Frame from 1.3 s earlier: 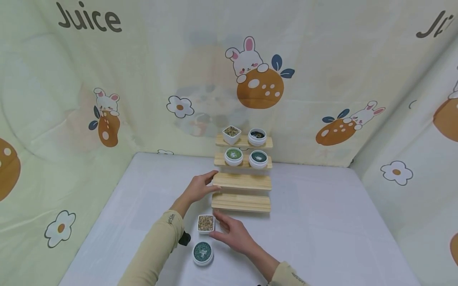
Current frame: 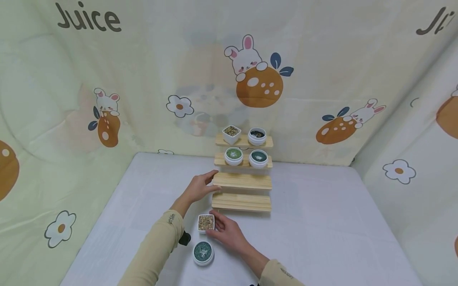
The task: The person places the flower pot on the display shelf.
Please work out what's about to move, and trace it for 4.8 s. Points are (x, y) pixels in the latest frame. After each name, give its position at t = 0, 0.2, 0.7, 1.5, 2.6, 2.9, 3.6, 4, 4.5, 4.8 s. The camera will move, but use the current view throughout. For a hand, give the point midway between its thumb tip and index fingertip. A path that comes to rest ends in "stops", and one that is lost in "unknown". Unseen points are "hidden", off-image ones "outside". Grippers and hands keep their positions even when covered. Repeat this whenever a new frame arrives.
square white pot with tan pebbles: (206, 223) (206, 223) (206, 222) (221, 208) (231, 180) stops
right hand: (217, 218) (216, 218) (217, 217) (231, 204) (240, 177) (241, 175) (242, 173) (241, 173) (244, 176) (246, 183)

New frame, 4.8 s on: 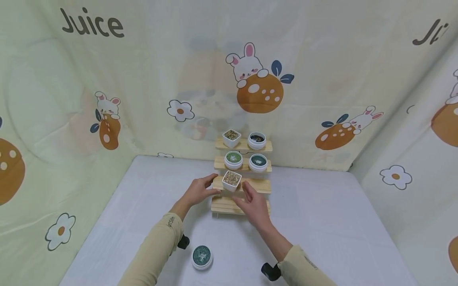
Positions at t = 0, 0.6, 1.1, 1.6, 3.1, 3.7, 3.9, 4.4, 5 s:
round white pot with dark green top: (202, 257) (202, 257) (202, 257) (202, 257) (202, 256) (212, 236) (217, 227) (232, 206) (251, 192)
right hand: (246, 187) (242, 203) (226, 224) (213, 241) (210, 248) (221, 231) (225, 221) (239, 202) (259, 189)

